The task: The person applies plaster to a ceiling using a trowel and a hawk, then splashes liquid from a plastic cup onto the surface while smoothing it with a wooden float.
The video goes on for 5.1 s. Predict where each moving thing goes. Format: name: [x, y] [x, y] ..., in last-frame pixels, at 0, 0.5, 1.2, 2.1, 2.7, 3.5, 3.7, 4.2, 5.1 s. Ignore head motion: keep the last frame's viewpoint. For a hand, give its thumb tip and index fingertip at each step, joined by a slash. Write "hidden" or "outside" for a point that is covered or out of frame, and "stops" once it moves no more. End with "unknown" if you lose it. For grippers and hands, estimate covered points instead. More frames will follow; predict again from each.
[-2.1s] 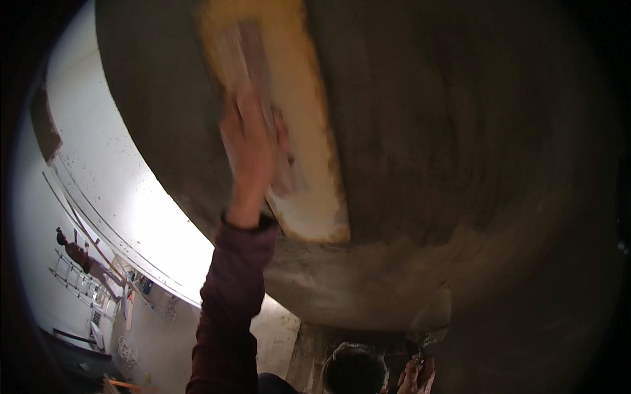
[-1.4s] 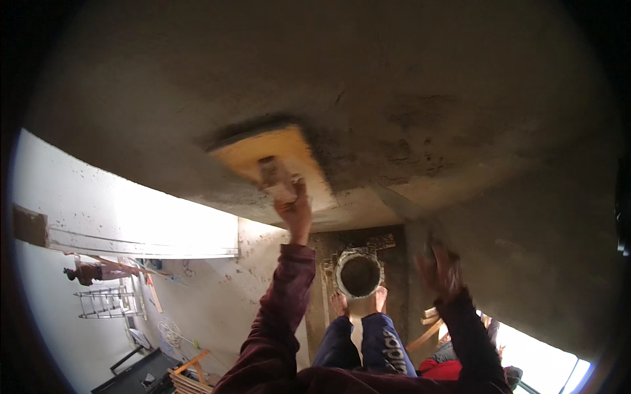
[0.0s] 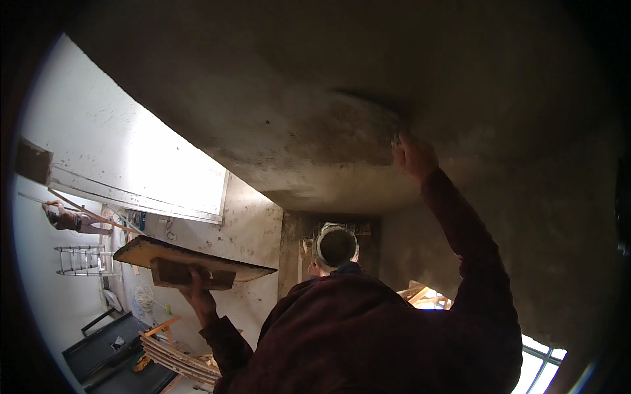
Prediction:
yellow wooden float: [192, 264] [204, 238] [214, 240] [220, 218] [224, 218] [213, 234] [213, 235] [217, 194] [329, 141]
pointed steel trowel: [373, 112] [375, 131] [377, 132] [385, 126] [369, 131] [328, 133] [339, 143] [389, 124] [410, 260]
left hand: [193, 271]/[188, 264] [213, 251]/[208, 242] [229, 252]/[221, 243] [235, 234]/[223, 222] [243, 233]/[236, 223] [234, 247]/[227, 239] [232, 250]/[224, 241] [237, 212]/[233, 200] [335, 152]/[332, 145]
right hand: [395, 148]/[401, 141] [404, 151]/[408, 140] [405, 152]/[408, 143] [416, 153]/[420, 146] [400, 148]/[404, 139] [359, 147]/[363, 143] [370, 152]/[374, 146] [417, 151]/[420, 142] [406, 281]/[410, 282]

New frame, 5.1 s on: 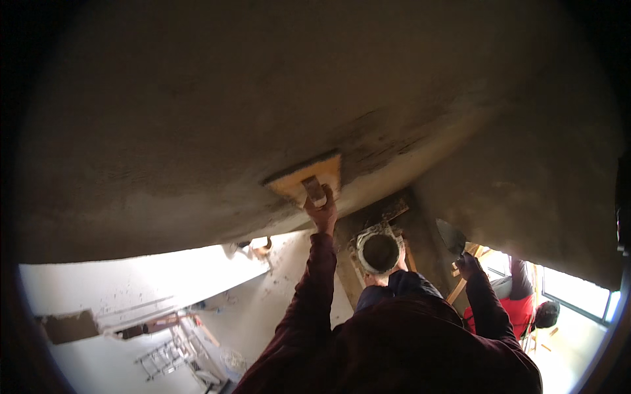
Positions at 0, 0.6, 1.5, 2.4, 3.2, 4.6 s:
yellow wooden float: [310, 181] [341, 156] [160, 168] [281, 202] [333, 384] [322, 387]
pointed steel trowel: [453, 239] [440, 249] [466, 259] [445, 243] [386, 256] [297, 314]
left hand: [322, 191]/[315, 183] [366, 167]/[350, 154] [178, 180]/[185, 170] [296, 211]/[289, 206] [344, 383]/[339, 383] outside
right hand: [456, 262]/[461, 261] [443, 273]/[448, 269] [462, 266]/[467, 269] [460, 265]/[467, 258] [414, 264]/[410, 251] [333, 317]/[317, 305]

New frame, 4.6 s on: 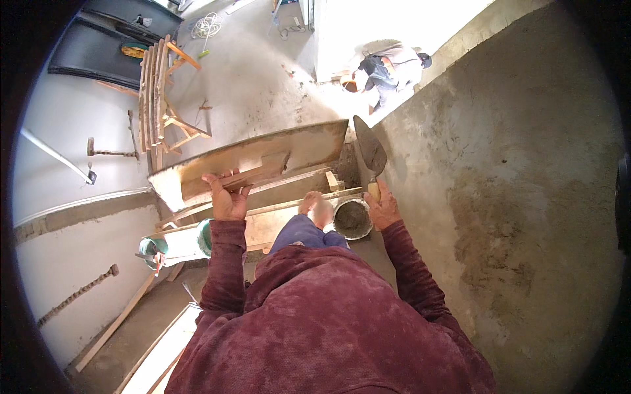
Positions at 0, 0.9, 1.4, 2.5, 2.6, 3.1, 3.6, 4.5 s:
yellow wooden float: [251, 164] [226, 167] [219, 222] [279, 192] [281, 187] [294, 168] [337, 186] [349, 181]
pointed steel trowel: [371, 154] [204, 199] [245, 182] [248, 176] [247, 172] [265, 160] [294, 157] [357, 154]
orange plastic cup: [219, 241] [219, 241] [219, 241] [219, 241] [219, 241] hidden hidden [206, 228]
left hand: [204, 175]/[222, 173] [240, 177]/[230, 173] [235, 225]/[234, 225] [255, 213]/[259, 211] [259, 219]/[254, 219] [217, 235]/[215, 237] [219, 242]/[223, 242] [206, 236]/[205, 238]
right hand: [366, 196]/[377, 179] [279, 190]/[280, 175] [305, 192]/[307, 184] [286, 192]/[289, 174] [285, 186]/[287, 169] [295, 164]/[299, 161] [331, 166]/[335, 169] [359, 186]/[368, 174]

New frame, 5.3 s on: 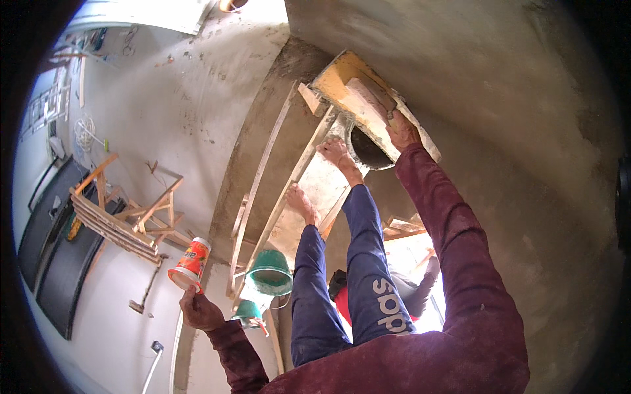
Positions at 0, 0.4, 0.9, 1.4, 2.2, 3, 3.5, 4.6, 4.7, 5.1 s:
yellow wooden float: [373, 103] [379, 117] [379, 117] [379, 117] [483, 161] [541, 324] hidden hidden [574, 108] hidden
pointed steel trowel: hidden hidden [383, 171] [385, 181] [388, 198] stops
orange plastic cup: [190, 264] [205, 239] [214, 237] [229, 221] [259, 233] hidden hidden hidden hidden hidden
left hand: [193, 290]/[191, 288] [203, 268]/[200, 261] [205, 266]/[207, 264] [219, 249]/[219, 246] [235, 267]/[238, 272] unknown
right hand: [387, 127]/[392, 114] [379, 198]/[383, 184] [376, 185]/[379, 167] [373, 185]/[373, 176] [472, 198]/[486, 181] [525, 332]/[528, 325] unknown

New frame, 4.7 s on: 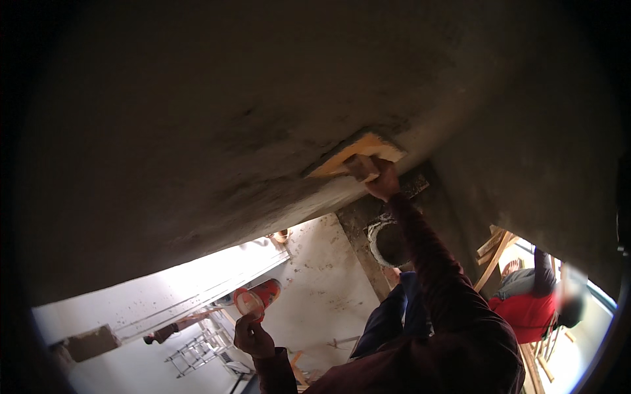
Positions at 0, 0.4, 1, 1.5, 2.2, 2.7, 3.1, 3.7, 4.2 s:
yellow wooden float: [357, 158] [327, 75] [408, 51] [269, 152] [365, 43] [300, 168] [314, 190] [318, 155] [290, 176]
orange plastic cup: [256, 298] [265, 291] [284, 299] [272, 306] [268, 297] [270, 306] [258, 318] [262, 306] [268, 290]
left hand: [246, 319]/[249, 316] [260, 309]/[260, 309] [281, 316]/[280, 315] [270, 321]/[268, 319] [265, 314]/[264, 313] [265, 322]/[265, 321] [251, 336]/[253, 334] [266, 321]/[262, 320] [275, 304]/[268, 301]
right hand: [360, 174]/[361, 158] [343, 141]/[350, 122] [384, 105]/[394, 70] [280, 193]/[283, 177] [345, 123]/[352, 100] [312, 190]/[297, 175] [321, 206]/[311, 191] [328, 184]/[322, 165] [306, 192]/[302, 177]

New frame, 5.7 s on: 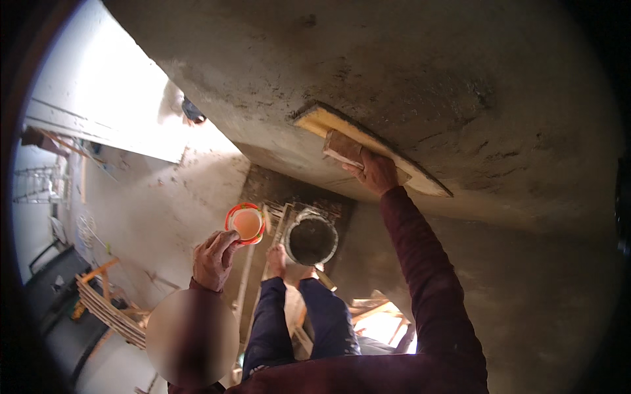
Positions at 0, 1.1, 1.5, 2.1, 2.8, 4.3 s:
yellow wooden float: [367, 153] [436, 160] [464, 159] [488, 120] [508, 73] [564, 111]
orange plastic cup: [246, 224] [226, 261] [237, 267] [225, 276] [212, 285] [225, 264]
left hand: [237, 242]/[236, 235] [227, 283]/[220, 276] [238, 290]/[230, 282] [226, 301]/[220, 295] [213, 308]/[207, 304] [218, 298]/[214, 294]
right hand: [348, 166]/[364, 150] [411, 177]/[422, 157] [437, 181]/[449, 156] [467, 150]/[481, 120] [480, 117]/[489, 84] [533, 144]/[538, 109]

